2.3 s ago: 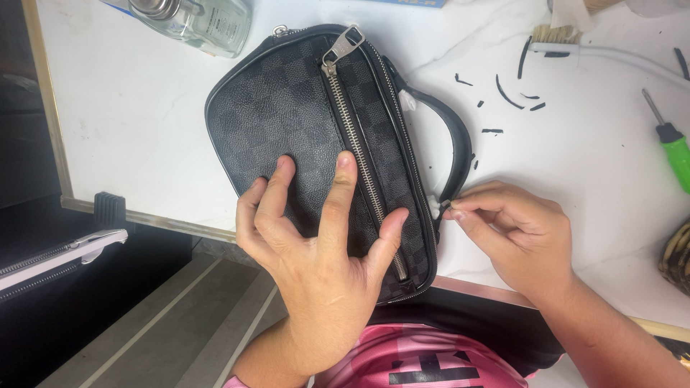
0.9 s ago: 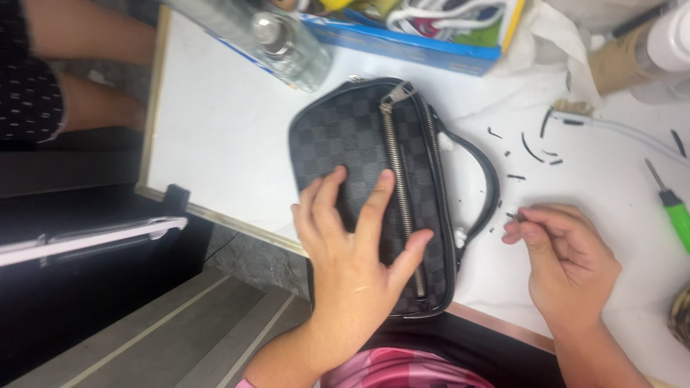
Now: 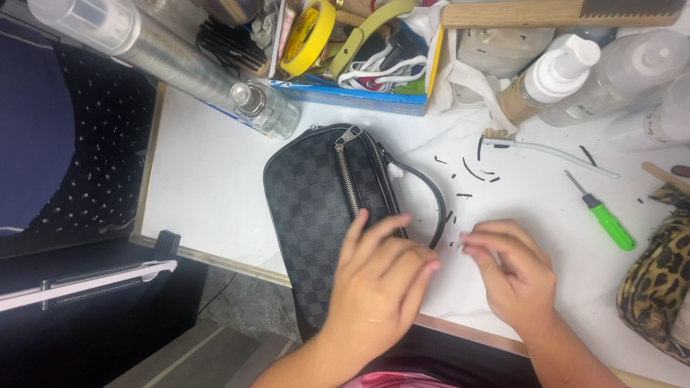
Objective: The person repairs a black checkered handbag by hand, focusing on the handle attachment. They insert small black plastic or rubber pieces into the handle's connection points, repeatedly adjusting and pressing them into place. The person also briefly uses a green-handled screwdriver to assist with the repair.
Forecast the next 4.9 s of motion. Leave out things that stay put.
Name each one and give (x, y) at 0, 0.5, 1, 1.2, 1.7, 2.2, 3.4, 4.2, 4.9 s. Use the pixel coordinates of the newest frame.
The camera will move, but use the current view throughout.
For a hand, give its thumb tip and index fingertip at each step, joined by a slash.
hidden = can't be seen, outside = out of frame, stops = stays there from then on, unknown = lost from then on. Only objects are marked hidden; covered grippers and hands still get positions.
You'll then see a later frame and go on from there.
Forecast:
black checkered handbag: (332, 226) (334, 229) (342, 221) (342, 220) (339, 218) (368, 224) (361, 222) stops
small metal blade: (464, 241) (498, 212) (511, 209) (514, 209) (491, 175) (508, 181) (510, 209) (499, 204) (517, 186)
left hand: (432, 265)/(427, 256) (391, 260)/(360, 186) (361, 251)/(327, 185) (344, 246)/(275, 180) (333, 262)/(277, 178) (313, 244)/(304, 180) (259, 210)/(283, 202) (263, 208)/(285, 201) (266, 208)/(286, 200)
right hand: (472, 246)/(469, 237) (506, 219)/(501, 212) (516, 218)/(520, 206) (514, 221)/(518, 207) (492, 181)/(495, 179) (518, 180)/(523, 178) (527, 207)/(529, 196) (506, 210)/(515, 208) (528, 194)/(532, 184)

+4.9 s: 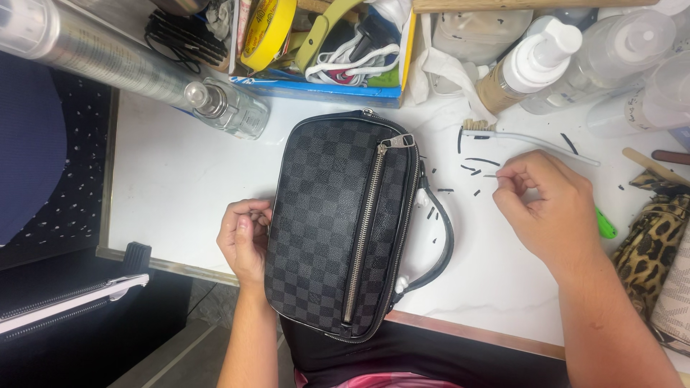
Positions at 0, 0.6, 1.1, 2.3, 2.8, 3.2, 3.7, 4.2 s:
small metal blade: (492, 177) (488, 187) (483, 190) (488, 170) (493, 170) (488, 169) (485, 174) (485, 174)
left hand: (243, 215)/(264, 205) (243, 213)/(264, 205) (243, 213)/(265, 206) (244, 215)/(265, 207) (258, 213)/(269, 198) (297, 235)/(277, 197) (419, 215)/(411, 139) (408, 197)/(405, 129)
right hand: (503, 184)/(506, 173) (498, 195)/(492, 180) (495, 198)/(492, 189) (500, 180)/(498, 167) (499, 174)/(501, 171) (492, 177)/(494, 166) (489, 180)/(489, 173) (492, 181)/(491, 173)

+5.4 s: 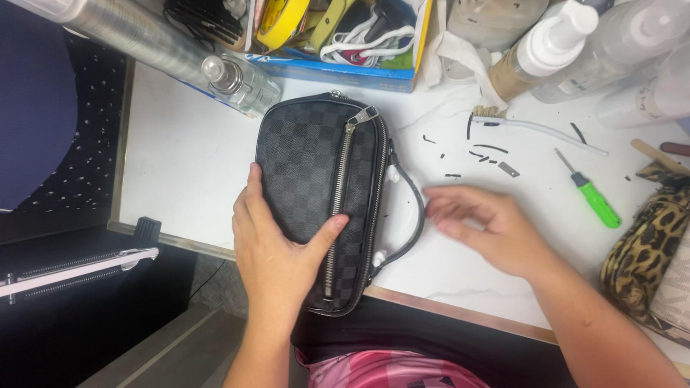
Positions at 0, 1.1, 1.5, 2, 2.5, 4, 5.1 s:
black checkered handbag: (323, 203) (340, 208) (329, 216) (324, 215) (315, 213) (335, 211) (335, 211)
left hand: (345, 221)/(250, 169) (363, 253)/(289, 189) (368, 238)/(337, 160) (368, 232)/(336, 156) (361, 228)/(326, 154) outside (526, 166)/(529, 135)
right hand: (444, 224)/(432, 192) (458, 214)/(442, 168) (450, 212)/(442, 198) (401, 99)/(394, 84) (424, 131)/(414, 113) (484, 177)/(481, 170) (517, 178)/(520, 166)

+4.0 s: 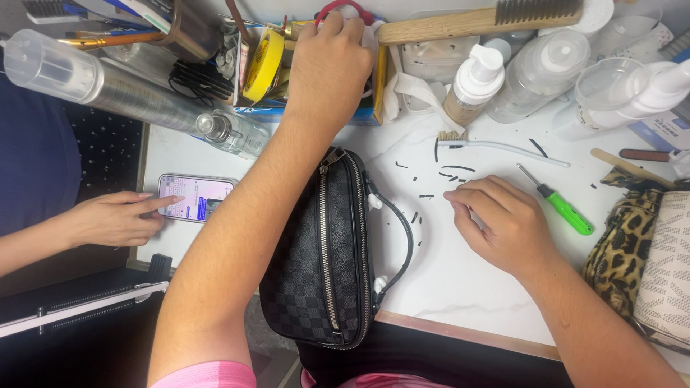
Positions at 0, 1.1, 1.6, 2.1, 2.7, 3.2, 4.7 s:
small dark sandpaper piece: hidden (489, 187) (477, 199) (476, 200) (476, 198) (473, 200) (442, 219)
left hand: (348, 62)/(352, 52) (481, 192)/(478, 164) (469, 199)/(479, 183) (464, 201)/(478, 191) (470, 204)/(475, 185) (465, 202)/(469, 188) (372, 215)/(379, 201)
right hand: (458, 202)/(452, 196) (490, 199)/(492, 188) (486, 202)/(488, 190) (491, 204)/(487, 188) (487, 204)/(487, 186) (483, 204)/(481, 192) (448, 233)/(449, 221)

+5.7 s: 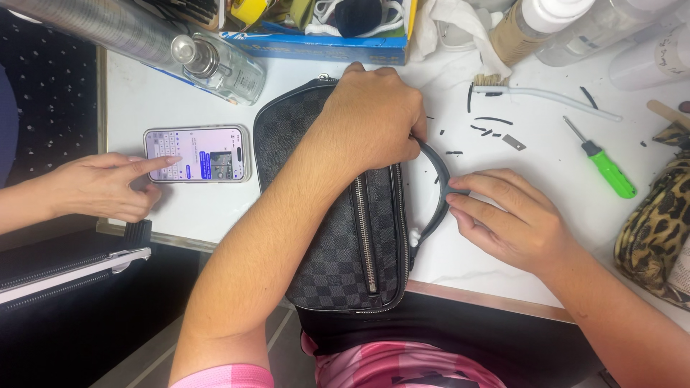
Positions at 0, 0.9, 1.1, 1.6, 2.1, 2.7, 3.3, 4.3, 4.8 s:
small metal blade: (514, 142) (514, 142) (514, 142) (514, 142) (514, 142) (514, 142) (522, 142) (487, 200) (465, 183)
small dark sandpaper piece: (453, 191) (440, 214) (441, 212) (436, 224) (451, 205) (469, 203) (487, 202) stops
left hand: (407, 147)/(413, 139) (403, 145)/(411, 133) (404, 146)/(412, 131) (403, 146)/(412, 130) (402, 146)/(411, 131) (395, 133)/(406, 121) (395, 132)/(402, 122) (423, 193)/(457, 162) (447, 174)/(459, 150)
right hand: (456, 202)/(455, 195) (443, 224)/(446, 219) (446, 223)/(450, 221) (439, 238)/(437, 225) (453, 220)/(452, 217) (492, 216)/(495, 208) (523, 159)/(538, 150) (495, 213)/(500, 207) (482, 196)/(479, 182)

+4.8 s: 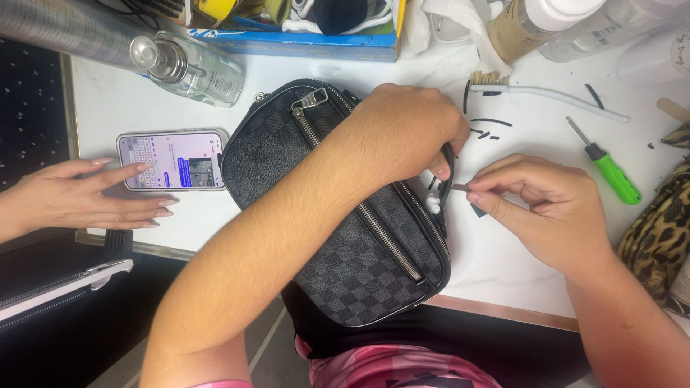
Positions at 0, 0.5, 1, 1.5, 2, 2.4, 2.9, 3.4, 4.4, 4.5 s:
small metal blade: (461, 188) (453, 188) (446, 186) (444, 188) (443, 189) (441, 189) (440, 192) stops
left hand: (442, 178)/(454, 153) (444, 179)/(452, 166) stops
right hand: (478, 200)/(475, 186) (468, 196)/(467, 184) (460, 195)/(458, 181) (459, 197)/(455, 187) (458, 197)/(455, 187) (457, 200)/(452, 189) (458, 203)/(453, 193) stops

